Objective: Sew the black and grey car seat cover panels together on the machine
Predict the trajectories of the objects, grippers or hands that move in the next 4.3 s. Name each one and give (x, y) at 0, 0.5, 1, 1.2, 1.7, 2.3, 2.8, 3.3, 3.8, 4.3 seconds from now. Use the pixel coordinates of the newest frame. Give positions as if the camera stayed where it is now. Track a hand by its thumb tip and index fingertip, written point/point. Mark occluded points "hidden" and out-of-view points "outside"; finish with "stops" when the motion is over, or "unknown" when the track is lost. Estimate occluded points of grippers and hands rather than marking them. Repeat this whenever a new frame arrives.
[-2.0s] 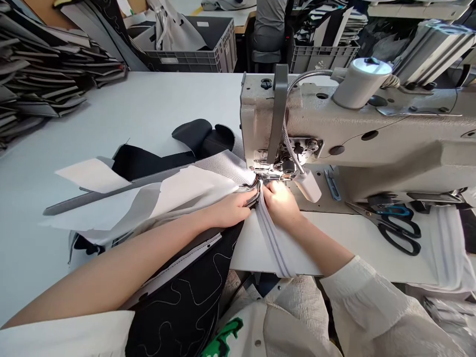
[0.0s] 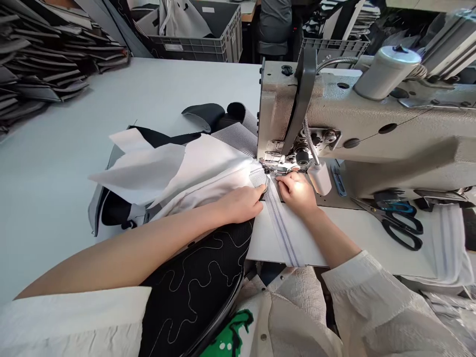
black, grey and white car seat cover: (195, 198) (196, 192) (200, 188) (199, 192) (198, 196) (198, 186) (198, 185) (201, 225) (209, 197) (210, 194)
white fabric strip with purple stripes: (281, 230) (277, 230) (280, 228) (280, 229) (281, 231) (283, 228) (291, 252) (279, 229) (281, 234) (283, 232)
left hand: (257, 201)/(265, 186) (259, 193)/(266, 193) (265, 189)/(263, 190) (262, 202)/(260, 184) (263, 194)/(267, 194) (263, 181)/(262, 186) (251, 215)/(251, 211) (257, 197)/(263, 196) (262, 196)/(265, 193) (263, 187)/(264, 192)
right hand: (280, 181)/(276, 180) (271, 185)/(263, 182) (276, 181)/(269, 176) (276, 182)/(272, 179) (271, 184)/(264, 181) (278, 196)/(270, 201) (256, 227)/(248, 230) (277, 190)/(269, 188) (274, 186)/(264, 181) (272, 187)/(272, 183)

